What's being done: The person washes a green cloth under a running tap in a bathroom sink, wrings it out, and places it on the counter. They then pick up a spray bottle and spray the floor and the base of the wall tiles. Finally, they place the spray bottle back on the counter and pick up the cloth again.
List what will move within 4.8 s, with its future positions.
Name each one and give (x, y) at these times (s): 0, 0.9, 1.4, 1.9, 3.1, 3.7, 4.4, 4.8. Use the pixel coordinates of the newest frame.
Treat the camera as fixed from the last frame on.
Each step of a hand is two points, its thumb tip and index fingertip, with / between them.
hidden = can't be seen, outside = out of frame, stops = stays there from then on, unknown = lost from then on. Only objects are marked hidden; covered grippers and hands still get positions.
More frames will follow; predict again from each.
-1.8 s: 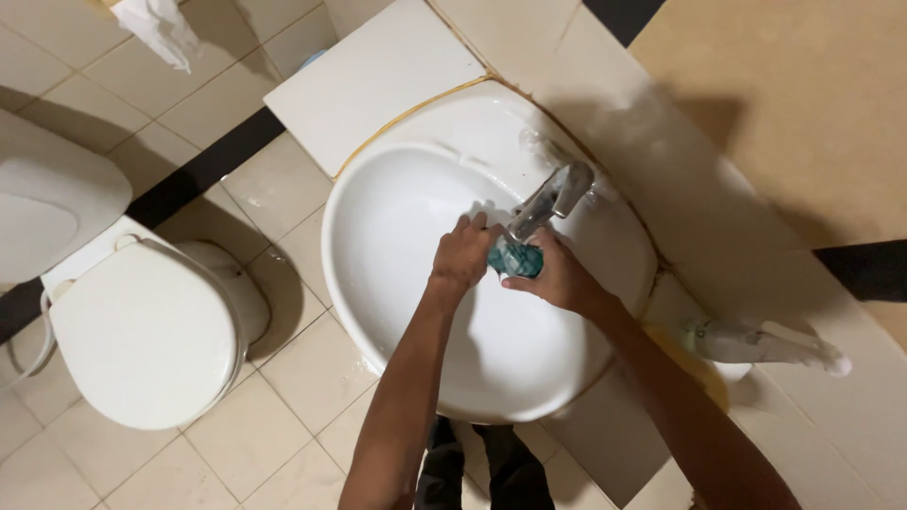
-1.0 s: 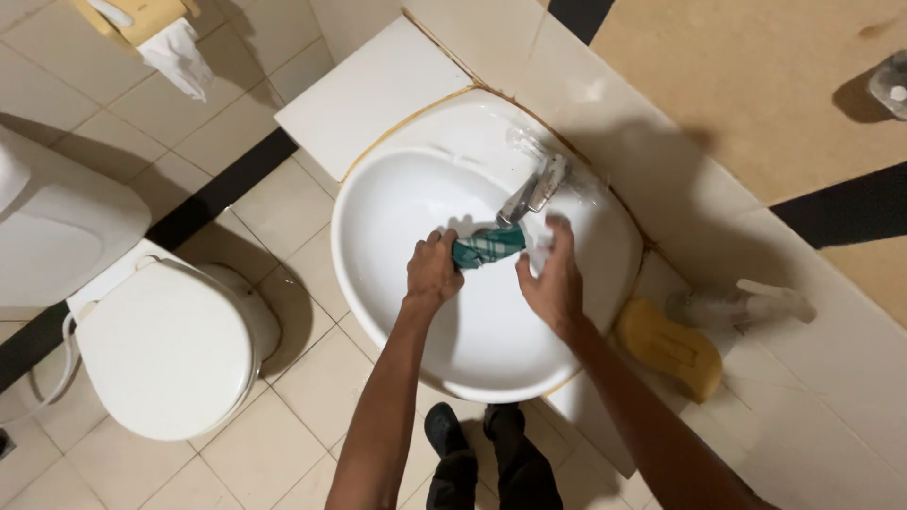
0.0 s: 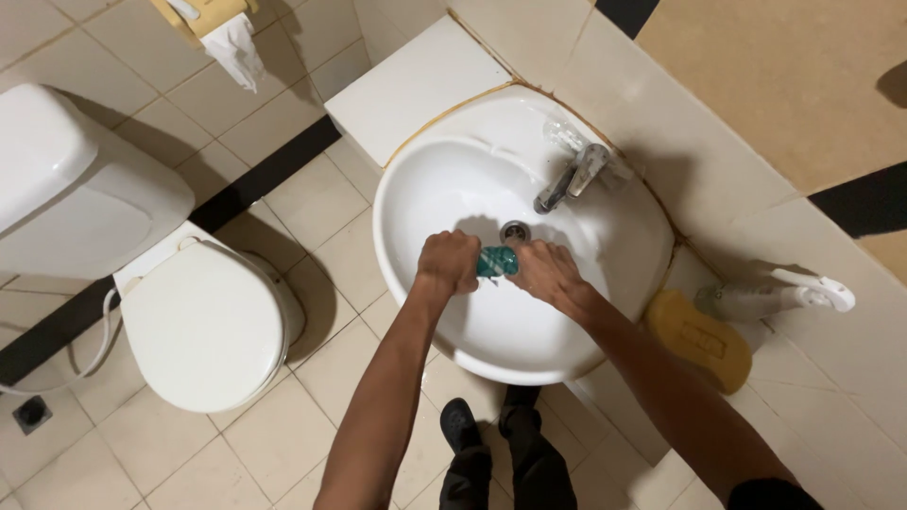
green plaid cloth: (495, 262) (513, 252) (502, 248) (502, 250) (513, 252) (499, 254) (492, 255) (498, 250)
left hand: (458, 280)/(459, 267) (468, 228)/(480, 222) (473, 248)/(479, 236) (472, 269)/(475, 254) (480, 256)/(480, 242) (473, 285)/(466, 280) (473, 297)/(468, 282) (471, 277)/(461, 212)
right hand: (512, 274)/(517, 257) (502, 236)/(494, 238) (509, 268)/(512, 233) (517, 251)/(518, 237) (536, 267)/(528, 230) (529, 237)/(520, 229) (521, 236)/(514, 227) (507, 293)/(523, 236)

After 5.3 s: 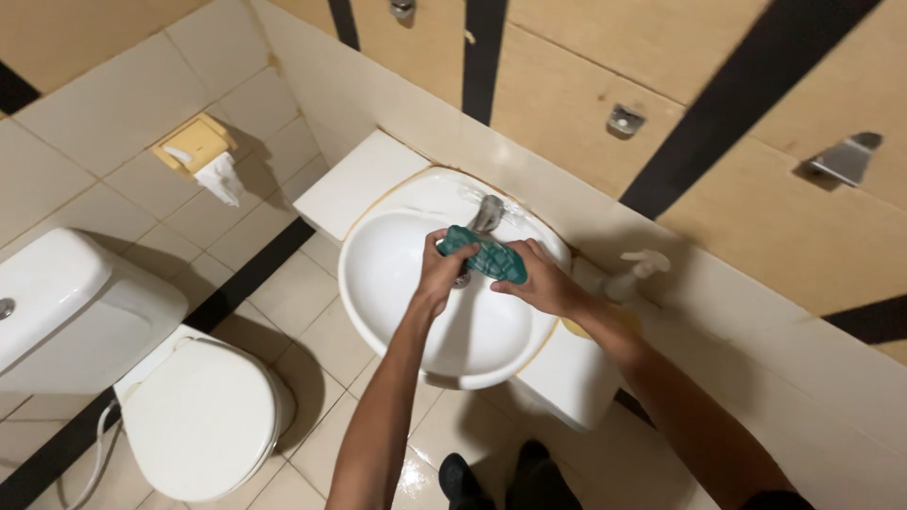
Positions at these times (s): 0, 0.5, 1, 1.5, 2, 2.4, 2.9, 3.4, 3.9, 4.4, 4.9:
green plaid cloth: (483, 255) (542, 286) (579, 306) (582, 334) (578, 361) (567, 393) (559, 388) stops
left hand: (476, 248)/(453, 234) (549, 287)/(540, 256) (640, 346)/(593, 316) (590, 363)/(609, 349) (614, 413)/(594, 385) (596, 430)/(569, 397) (568, 415)/(529, 391) (574, 402)/(574, 366) (571, 382)/(576, 352) stops
right hand: (495, 289)/(502, 250) (592, 305)/(572, 306) (643, 380)/(651, 355) (682, 395)/(673, 387) (648, 388)/(635, 380) (614, 403)/(613, 376) (599, 395)/(604, 363) (580, 415)/(587, 365) (582, 409)/(587, 364) (588, 394)/(599, 363) (589, 397)/(600, 367)

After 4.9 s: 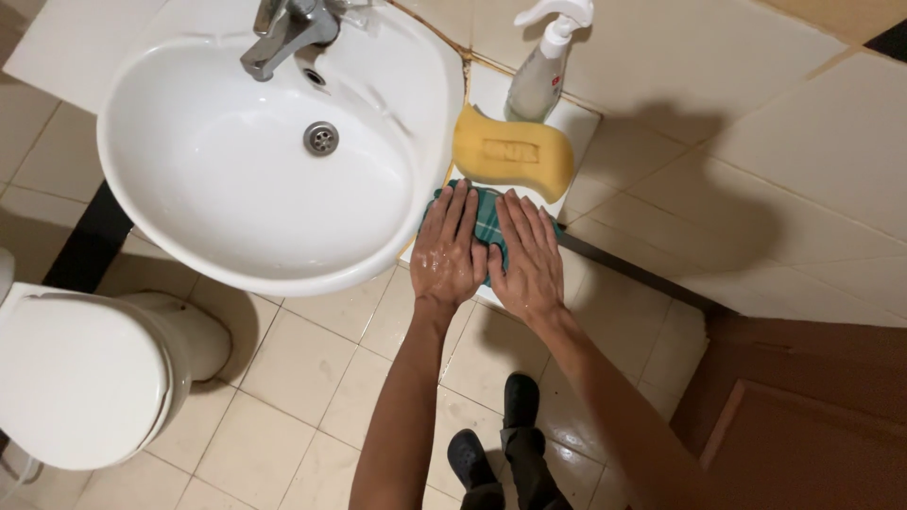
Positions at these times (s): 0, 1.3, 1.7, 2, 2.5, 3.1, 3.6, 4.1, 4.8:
clear spray bottle with white trigger: (543, 71) (543, 71) (543, 71) (543, 71) (543, 71) (543, 71) (564, 56) (604, 29) outside
left hand: (475, 240)/(470, 191) (478, 241)/(474, 194) (479, 239)/(476, 195) (480, 240)/(477, 194) (485, 238)/(481, 190) (536, 219)/(505, 145) (591, 91)/(561, 14) (635, 12)/outside outside
right hand: (496, 249)/(504, 198) (500, 249)/(507, 196) (502, 249)/(509, 198) (502, 249)/(508, 199) (504, 249)/(513, 196) (648, 217)/(632, 180) (673, 11)/outside outside outside

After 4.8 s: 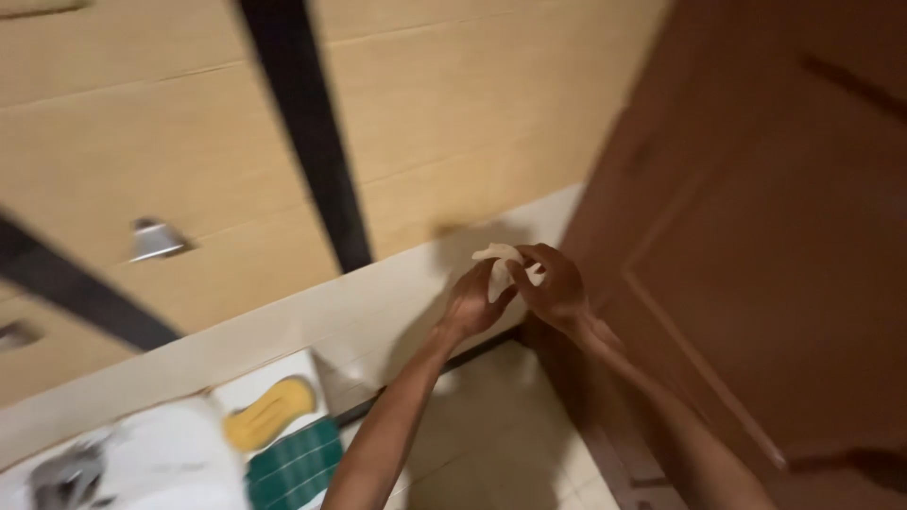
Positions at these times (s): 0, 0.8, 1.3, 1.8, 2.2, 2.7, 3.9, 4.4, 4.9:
clear spray bottle with white trigger: (500, 275) outside outside outside outside outside outside hidden hidden
left hand: (516, 290)/(506, 258) outside outside outside unknown
right hand: (509, 264)/(512, 250) outside outside unknown

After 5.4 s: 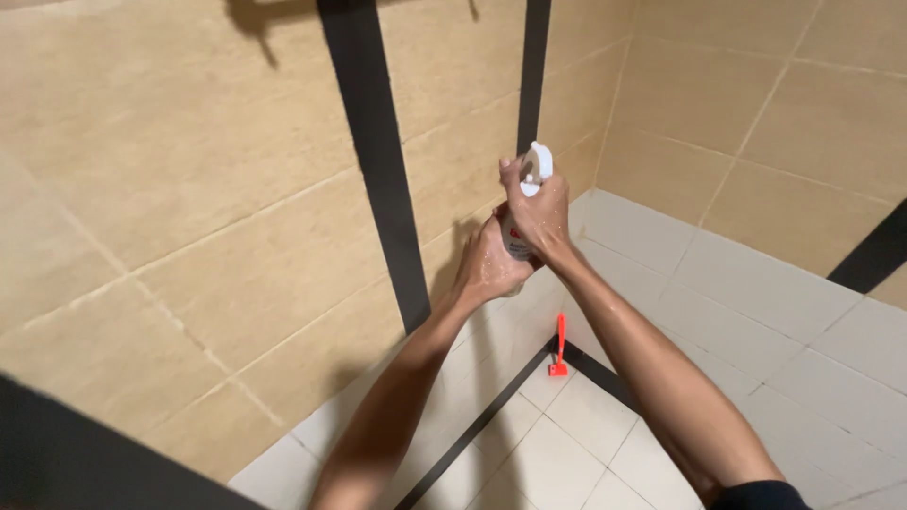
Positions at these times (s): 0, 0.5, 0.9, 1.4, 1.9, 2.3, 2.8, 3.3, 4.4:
clear spray bottle with white trigger: (522, 224) (483, 224) (495, 221) (533, 217) (575, 226) (585, 228) (593, 245) (587, 248) (580, 248)
left hand: (548, 258)/(522, 206) (511, 256)/(480, 194) (520, 243)/(491, 199) (560, 239)/(532, 206) (604, 241)/(571, 209) (611, 244)/(580, 212) (617, 261)/(599, 233) (613, 259)/(587, 235) (600, 262)/(576, 234)
right hand: (503, 158)/(510, 177) (460, 160)/(472, 174) (471, 160)/(489, 193) (510, 165)/(518, 173) (553, 170)/(561, 198) (569, 172)/(571, 188) (571, 199)/(580, 218) (567, 204)/(577, 223) (560, 211)/(571, 207)

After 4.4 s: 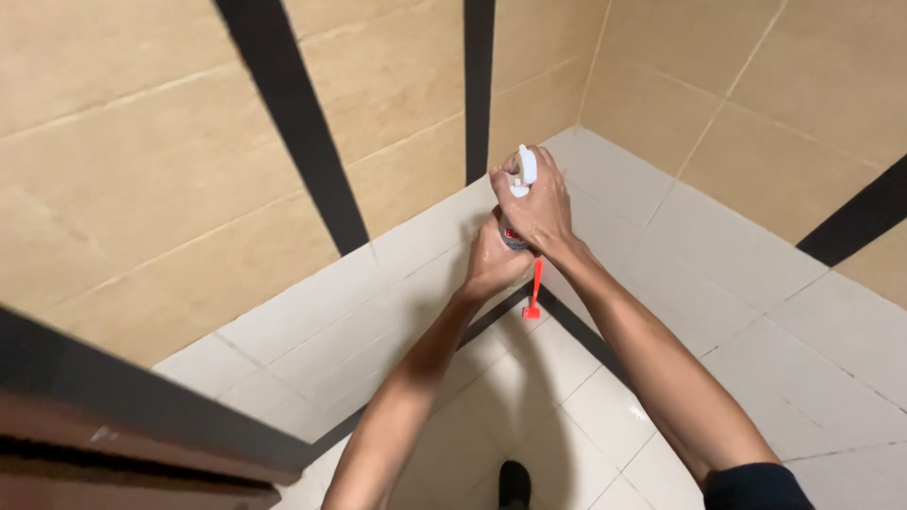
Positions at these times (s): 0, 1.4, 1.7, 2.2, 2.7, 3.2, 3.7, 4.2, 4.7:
clear spray bottle with white trigger: (516, 222) (531, 203) (551, 173) (571, 166) (559, 174) (506, 212) (445, 238) (404, 256) (397, 264)
left hand: (537, 243)/(519, 204) (559, 222)/(531, 184) (579, 193)/(548, 162) (606, 177)/(568, 146) (589, 187)/(550, 160) (534, 230)/(501, 201) (476, 254)/(442, 221) (438, 264)/(394, 230) (435, 275)/(389, 238)
right hand: (494, 174)/(512, 170) (504, 150)/(524, 161) (530, 125)/(544, 117) (548, 111)/(559, 119) (538, 122)/(545, 117) (478, 154)/(492, 156) (414, 172)/(433, 189) (363, 204)/(377, 196) (345, 206)/(373, 215)

